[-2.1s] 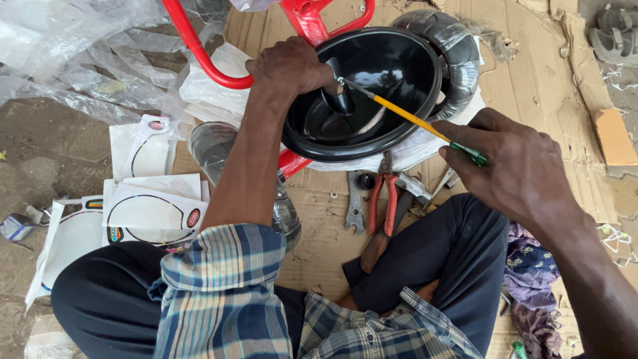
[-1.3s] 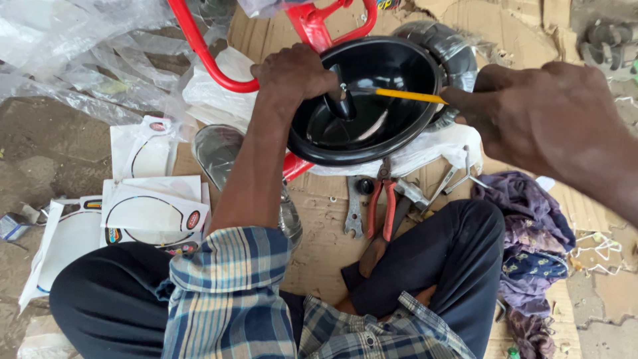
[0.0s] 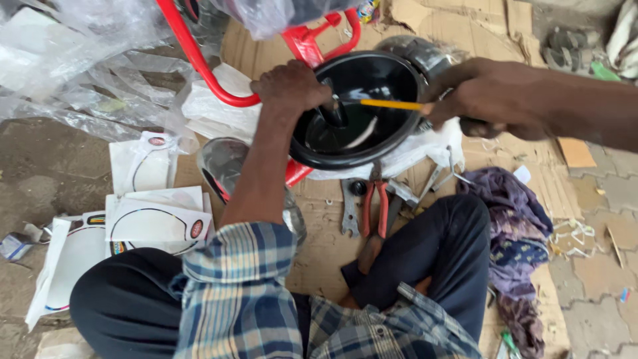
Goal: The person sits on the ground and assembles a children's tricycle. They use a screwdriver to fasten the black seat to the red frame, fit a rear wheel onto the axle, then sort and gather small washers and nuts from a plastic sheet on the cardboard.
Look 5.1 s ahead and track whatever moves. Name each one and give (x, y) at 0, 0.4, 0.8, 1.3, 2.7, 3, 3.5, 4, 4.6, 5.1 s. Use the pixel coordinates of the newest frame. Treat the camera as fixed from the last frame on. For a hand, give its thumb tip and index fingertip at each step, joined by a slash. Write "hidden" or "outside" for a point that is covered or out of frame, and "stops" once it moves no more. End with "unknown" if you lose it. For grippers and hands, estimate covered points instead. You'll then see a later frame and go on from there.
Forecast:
yellow screwdriver with green handle: (417, 107) (403, 106) (414, 101) (417, 101) (424, 98) (409, 98) (419, 93) (414, 98) (410, 97) (416, 86)
right hand: (428, 108)/(421, 88) (446, 124)/(432, 93) (446, 115)/(430, 91) (438, 116)/(435, 97) (445, 110)/(444, 96) (457, 118)/(430, 91) (440, 117)/(436, 95) (443, 113)/(440, 97) (459, 115)/(431, 90) (433, 96)/(432, 86)

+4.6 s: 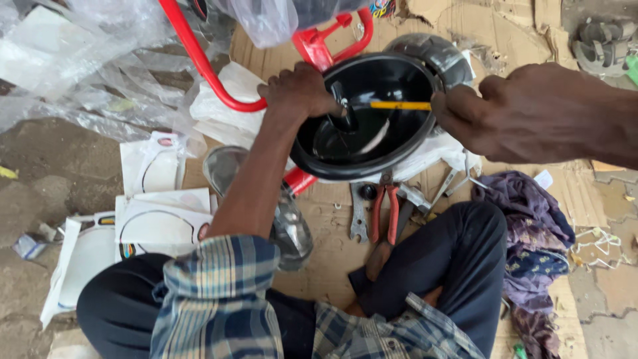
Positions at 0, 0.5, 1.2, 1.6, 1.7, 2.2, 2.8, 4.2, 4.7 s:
red tricycle with black basket: (336, 84) (335, 81) (335, 83) (334, 82) (335, 82) (330, 81) (334, 68) (316, 56) (340, 74)
yellow screwdriver with green handle: (424, 106) (430, 96) (430, 103) (431, 102) (433, 105) (424, 241) (378, 238) stops
left hand: (344, 117)/(300, 76) (344, 117)/(298, 74) (338, 125)/(297, 77) (336, 122)/(297, 74) (334, 121)/(298, 73) (324, 109)/(296, 83) (307, 164)/(238, 141) (235, 144)/(157, 117) (218, 152)/(145, 132)
right hand: (476, 122)/(447, 95) (448, 104)/(448, 92) (451, 113)/(461, 106) (445, 100)/(453, 120) (446, 110)/(462, 123) (434, 254)/(427, 238) (437, 95)/(478, 63) unknown

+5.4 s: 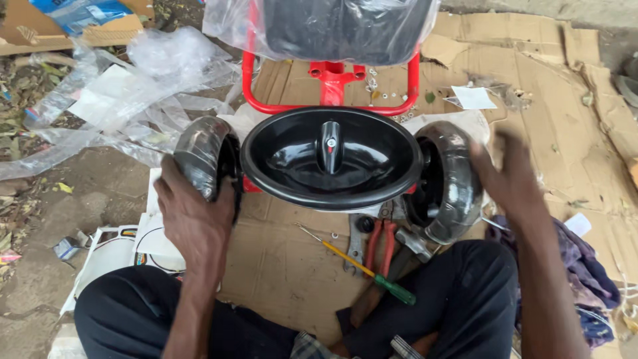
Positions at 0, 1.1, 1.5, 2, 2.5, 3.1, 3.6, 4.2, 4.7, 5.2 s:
red tricycle with black basket: (331, 118) (201, 112) (193, 124) (182, 138) (176, 142) (179, 142) (177, 133) (182, 131) (187, 127) (185, 120)
small black hub cap: (365, 224) (365, 224) (365, 224) (291, 209) (277, 190) (269, 190) (266, 190) hidden hidden hidden
left hand: (223, 173)/(163, 151) (289, 185)/(230, 146) (272, 193)/(232, 150) (256, 180)/(245, 167) (252, 181)/(245, 173) (253, 180)/(246, 173) (257, 180)/(250, 171) (256, 181)/(249, 173) (257, 181)/(251, 173) (254, 182)/(248, 180)
right hand: (473, 140)/(495, 121) (336, 234)/(338, 204) (320, 237)/(318, 216) (298, 213)/(305, 195) (286, 192)/(297, 176) (285, 193)/(294, 174) (286, 189)/(295, 174) (290, 192)/(295, 116) stops

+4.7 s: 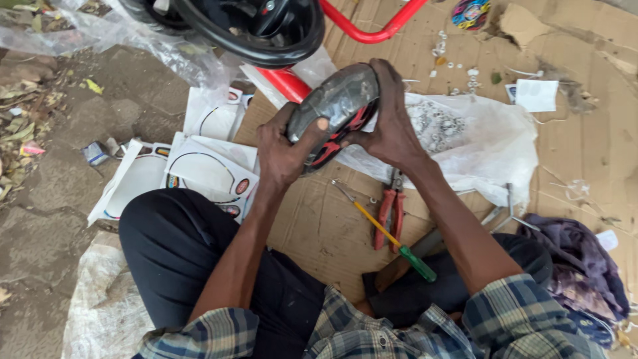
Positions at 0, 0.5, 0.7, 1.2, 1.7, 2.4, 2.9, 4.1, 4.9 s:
red tricycle with black basket: (277, 40) (278, 30) (290, 24) outside (215, 4) outside (232, 70) stops
yellow screwdriver with green handle: (386, 232) (386, 232) (386, 232) (379, 223) (397, 203) (539, 191) (565, 210) stops
red-handled pliers: (391, 204) (391, 204) (391, 204) (391, 204) (401, 201) (528, 206) (566, 220) stops
white plastic sheet: (439, 146) (439, 146) (439, 146) (439, 146) (439, 146) (439, 146) (439, 146) (388, 152) (377, 148)
left hand: (323, 123)/(311, 114) (317, 124)/(305, 121) (320, 123)/(303, 107) (301, 114)/(261, 75) (187, 130)/(139, 91) (266, 143)/(270, 123) (354, 177)/(355, 146) (377, 199)/(379, 173) (378, 197)/(379, 172)
right hand: (341, 145)/(373, 60) (337, 147)/(372, 61) (336, 145)/(374, 60) (371, 244)/(387, 211) (382, 220)/(401, 209) (521, 202)/(510, 193) (554, 203)/(565, 199) (442, 169)/(435, 161) (424, 177)/(432, 172)

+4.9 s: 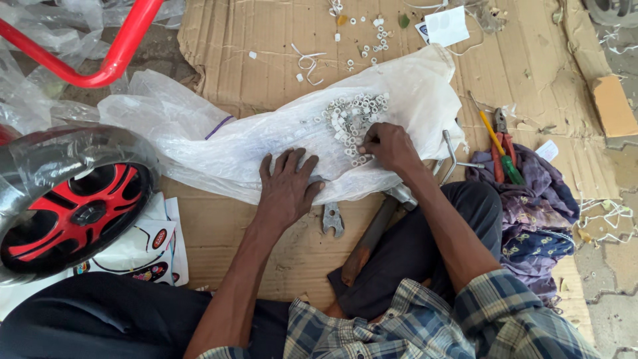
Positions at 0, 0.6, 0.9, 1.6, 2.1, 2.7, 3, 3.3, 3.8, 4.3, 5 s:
left hand: (320, 186)/(313, 159) (285, 148)/(308, 156) (292, 161)/(302, 153) (288, 149)/(303, 151) (288, 148)/(303, 153) (288, 147)/(304, 152) (288, 148)/(305, 152) (282, 146)/(305, 152) (296, 166)/(303, 152) (296, 157)/(302, 151) (300, 156)/(305, 152)
right hand: (360, 148)/(367, 140) (336, 120)/(337, 106) (353, 144)/(357, 136) (347, 113)/(344, 112) (355, 107)/(347, 100) (347, 123)/(345, 115) (333, 134)/(328, 129) (329, 134)/(331, 129) (363, 107)/(373, 89) (343, 162)/(345, 135) (371, 103)/(369, 103)

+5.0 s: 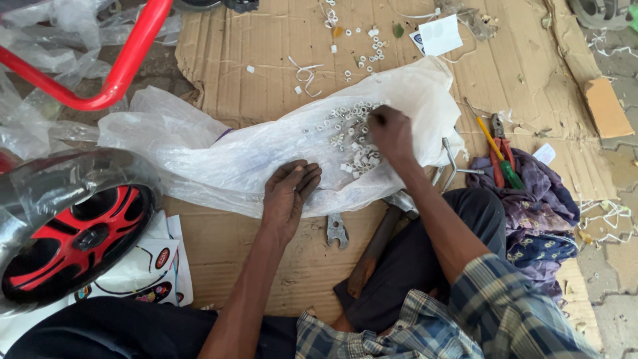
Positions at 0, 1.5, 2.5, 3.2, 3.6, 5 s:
left hand: (300, 168)/(305, 164) (300, 168)/(305, 165) (301, 169)/(306, 165) (301, 168)/(306, 165) (302, 168)/(306, 165) (285, 165)/(303, 168)
right hand: (369, 114)/(367, 114) (359, 147)/(362, 135) (370, 109)/(373, 104) (352, 142)/(352, 139) (364, 146)/(366, 134) (344, 184)/(345, 155)

